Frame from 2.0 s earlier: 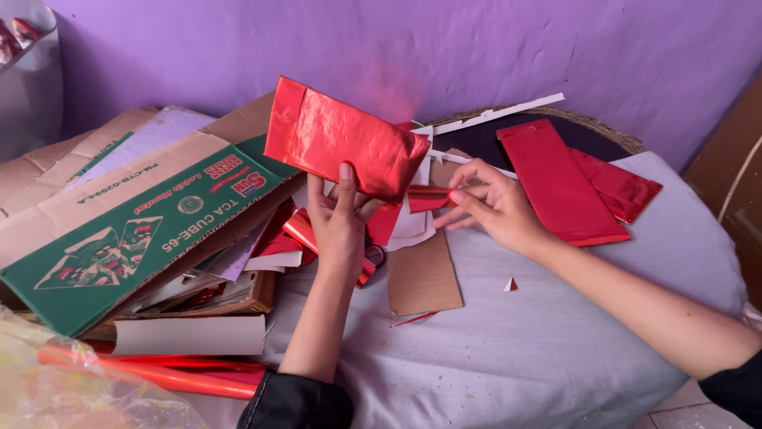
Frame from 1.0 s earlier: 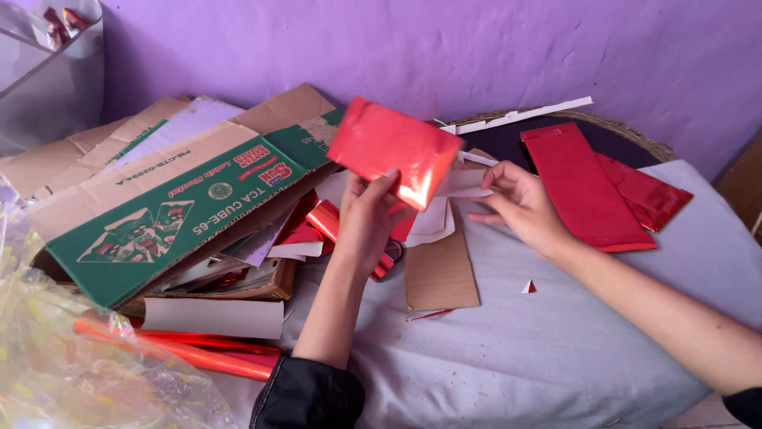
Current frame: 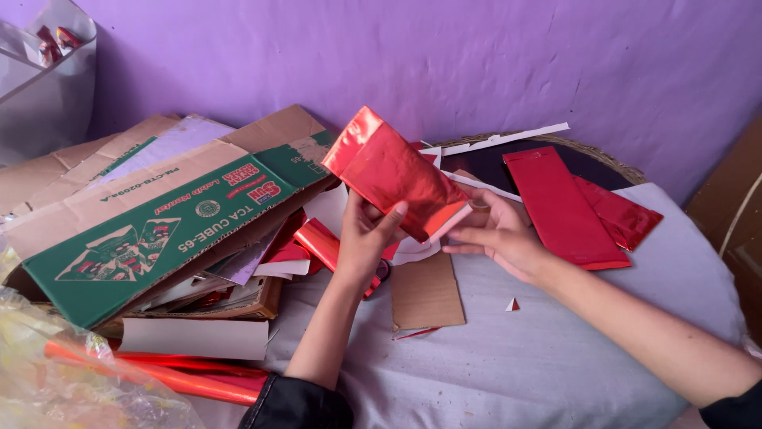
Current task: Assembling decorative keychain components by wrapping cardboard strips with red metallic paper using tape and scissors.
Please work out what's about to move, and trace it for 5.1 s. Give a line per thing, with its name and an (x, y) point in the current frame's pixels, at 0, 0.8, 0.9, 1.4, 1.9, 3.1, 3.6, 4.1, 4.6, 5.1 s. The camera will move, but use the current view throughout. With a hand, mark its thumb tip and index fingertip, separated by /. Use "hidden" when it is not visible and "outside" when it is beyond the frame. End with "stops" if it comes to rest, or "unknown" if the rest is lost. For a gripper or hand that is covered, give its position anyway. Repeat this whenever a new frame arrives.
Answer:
red foil-wrapped cardboard piece: (394, 174) (411, 181) (392, 163) (208, 136) (354, 159) (382, 181) (402, 182) (439, 174) (452, 181) (452, 181)
small red foil strip: (452, 220) (458, 226) (466, 206) (507, 168) (460, 192) (456, 211) (450, 223) (454, 227) (451, 235) (452, 236)
left hand: (402, 206)/(382, 181) (425, 218)/(413, 198) (411, 202)/(397, 188) (248, 167)/(212, 156) (371, 183)/(359, 181) (395, 198)/(383, 189) (417, 208)/(404, 195) (446, 225)/(423, 195) (435, 229)/(427, 201) (442, 240)/(420, 188)
right hand: (457, 236)/(458, 196) (448, 231)/(450, 217) (455, 215)/(457, 202) (507, 164)/(510, 161) (475, 190)/(469, 172) (463, 213)/(449, 196) (455, 216)/(453, 200) (452, 225)/(455, 211) (449, 232)/(456, 218) (449, 233)/(458, 218)

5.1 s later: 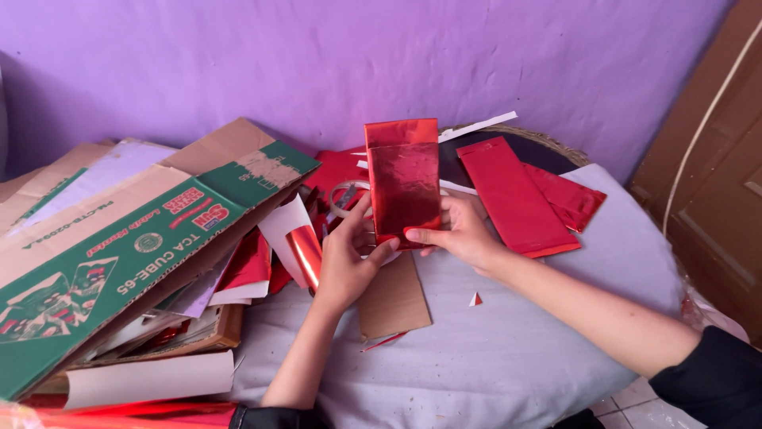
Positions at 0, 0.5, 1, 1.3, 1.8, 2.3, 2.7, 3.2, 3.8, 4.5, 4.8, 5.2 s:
red foil-wrapped cardboard piece: (404, 182) (377, 168) (378, 184) (373, 184) (379, 175) (382, 174) (349, 169) (378, 192) (390, 201) (384, 231) (383, 241) (388, 248)
small red foil strip: (408, 238) (391, 229) (398, 239) (397, 238) (398, 233) (400, 232) (371, 228) (392, 248) (400, 253) hidden hidden hidden
curled red foil offcut with white back: (300, 249) (300, 249) (300, 249) (300, 249) (300, 249) (300, 249) (300, 249) (300, 249) (300, 249) (248, 258) (234, 272) (230, 271)
left hand: (397, 245)/(371, 192) (376, 230)/(346, 183) (380, 219)/(380, 225) (380, 220)/(378, 235) (405, 243)/(385, 238) (398, 247)/(383, 238) (362, 242)/(353, 214) (389, 255)/(379, 237) (386, 260)/(374, 233) (322, 250)/(298, 236) (299, 246)/(290, 236) (297, 254)/(292, 241)
right hand: (405, 235)/(413, 218) (409, 238)/(406, 217) (406, 239)/(404, 229) (406, 236)/(404, 224) (406, 233)/(405, 219) (404, 247)/(405, 210) (440, 208)/(444, 188) (407, 248)/(402, 229) (410, 251)/(400, 210) (409, 274)/(396, 238) (405, 284)/(393, 249) (410, 291)/(400, 258)

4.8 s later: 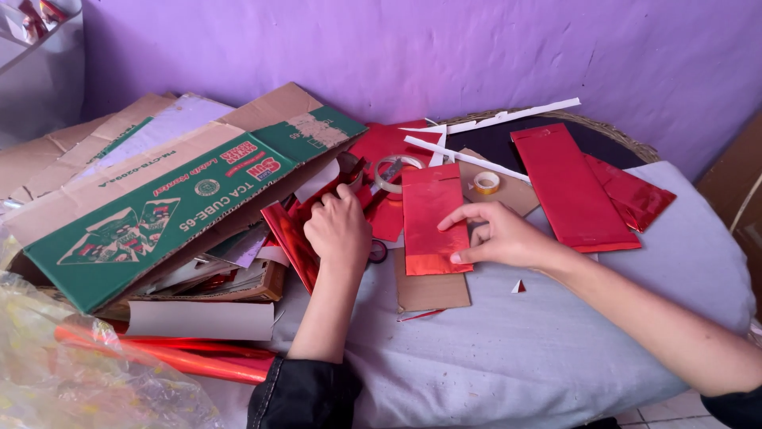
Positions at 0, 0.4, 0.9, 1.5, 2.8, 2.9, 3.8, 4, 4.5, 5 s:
red foil-wrapped cardboard piece: (435, 219) (439, 226) (440, 227) (441, 236) (450, 243) stops
clear tape roll: (396, 173) (396, 173) (396, 173) (389, 186) (435, 195) (438, 194) (459, 175) (443, 198) (477, 232) (458, 236)
curled red foil offcut with white back: (293, 234) (294, 230) (294, 230) (354, 229) stops
left hand: (349, 217)/(342, 206) (347, 224)/(344, 212) (344, 222)/(341, 206) (384, 203)/(382, 202) (390, 171)/(412, 189) (395, 171)/(416, 187) (465, 209)/(434, 147) (448, 194)/(414, 143) (461, 189)/(460, 173) (448, 175)/(447, 171)
right hand: (455, 263)/(445, 228) (460, 271)/(451, 237) (457, 271)/(438, 254) (460, 279)/(438, 265) (471, 207)/(467, 170) (474, 204)/(470, 176) (474, 164)/(472, 167) (463, 173)/(462, 178) (461, 180)/(463, 175) (447, 225)/(461, 208)

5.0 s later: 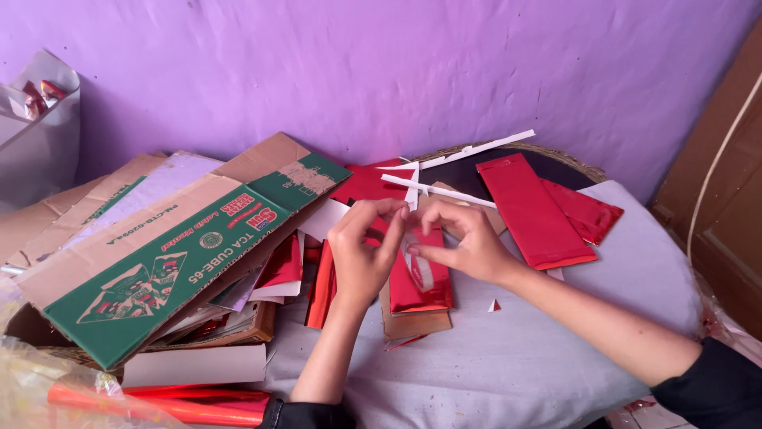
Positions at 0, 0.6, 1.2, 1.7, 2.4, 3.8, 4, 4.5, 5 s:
clear tape roll: (417, 262) (431, 259) (434, 254) (436, 254) (435, 257) (440, 257) (439, 252) (429, 264) (429, 264)
black-handled scissors: hidden (355, 290) (349, 294) (354, 250) (382, 234) (395, 249) (396, 246) (352, 227) (348, 252)
small piece of clear tape: hidden hidden hidden hidden hidden hidden hidden (431, 213) (423, 229)
left hand: (405, 209)/(404, 206) (386, 228)/(372, 238) (328, 277)/(330, 275) (334, 271)/(336, 256) (359, 254)/(377, 213) (373, 254)/(388, 226) (376, 244)/(390, 227) (346, 264)/(331, 247) (344, 269)/(353, 268)
right hand: (412, 253)/(423, 236) (419, 235)/(413, 214) (429, 227)/(416, 205) (433, 224)/(419, 201) (430, 229)/(412, 211) (430, 233)/(412, 215) (427, 229)/(409, 216) (431, 221)/(428, 177) (422, 231)/(417, 183)

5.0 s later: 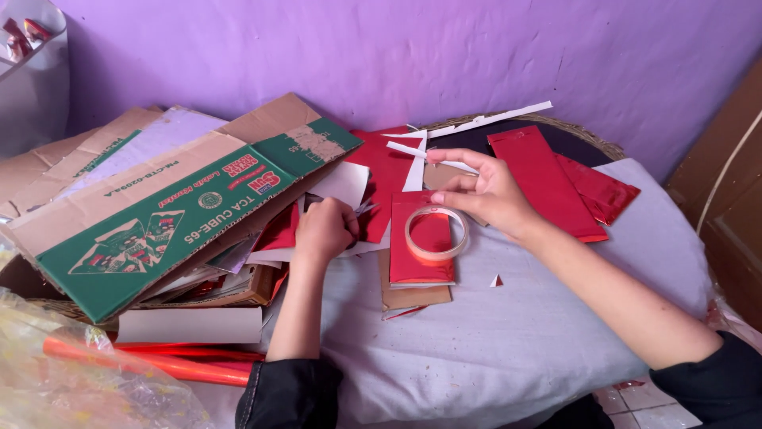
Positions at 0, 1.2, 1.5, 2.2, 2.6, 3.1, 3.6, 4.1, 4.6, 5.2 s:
red foil-wrapped cardboard piece: (421, 237) (421, 237) (421, 237) (421, 237) (422, 238) (422, 238) (421, 241) (418, 239) (416, 231) (435, 229)
clear tape roll: (436, 234) (436, 221) (460, 217) (476, 221) stops
black-handled scissors: (354, 216) (334, 226) stops
small piece of clear tape: (433, 197) (396, 211) (395, 256) (414, 267) (416, 264) (408, 243) (401, 222) (393, 201) (371, 180) (378, 170)
left hand: (347, 236)/(357, 235) (390, 204)/(388, 200) (399, 254)/(405, 250) (404, 269)/(410, 264) (410, 263)/(414, 259) (415, 267)/(412, 249) (412, 238)/(402, 223) (396, 201)/(394, 198) (367, 184)/(371, 186) (377, 173)/(378, 168)
right hand: (433, 198)/(430, 148) (444, 243)/(418, 208) (448, 235)/(433, 187) (427, 274)/(409, 216) (431, 270)/(410, 214) (436, 266)/(413, 214) (430, 260)/(410, 208) (422, 253)/(398, 190) (443, 263)/(415, 226) (461, 172)/(434, 168)

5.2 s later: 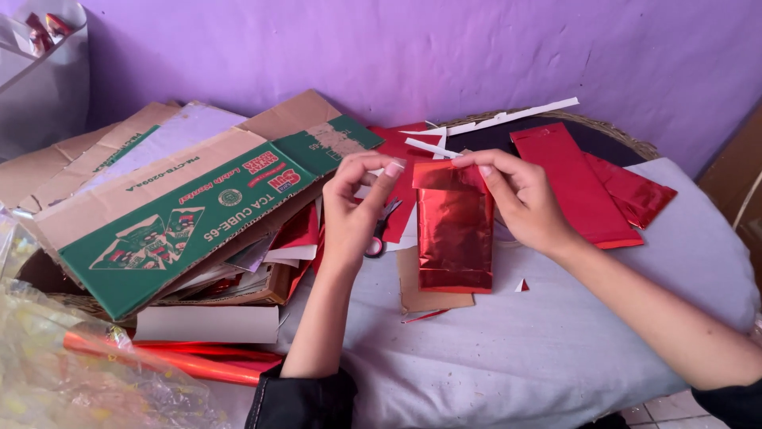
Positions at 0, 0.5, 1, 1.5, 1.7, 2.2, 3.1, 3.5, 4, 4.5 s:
red foil-wrapped cardboard piece: (455, 226) (446, 225) (448, 245) (460, 249) (462, 248) (462, 251) (439, 133) (461, 158) (437, 141) (568, 170)
small piece of clear tape: (396, 166) (407, 165) (431, 193) (452, 219) (453, 209) hidden hidden hidden hidden hidden
left hand: (396, 169)/(397, 164) (407, 169)/(411, 164) (429, 188)/(429, 182) (434, 225)/(435, 232) (438, 219)/(432, 233) (445, 216)/(421, 219) (427, 192)/(423, 186) (441, 215)/(457, 229) (422, 194)/(427, 195) (431, 195)/(432, 194)
right hand: (483, 167)/(455, 163) (465, 181)/(463, 144) (468, 199)/(448, 181) (457, 193)/(436, 183) (460, 196)/(435, 179) (459, 198)/(435, 179) (461, 182)/(457, 170) (451, 196)/(458, 180) (476, 165)/(503, 104) (570, 160)/(583, 163)

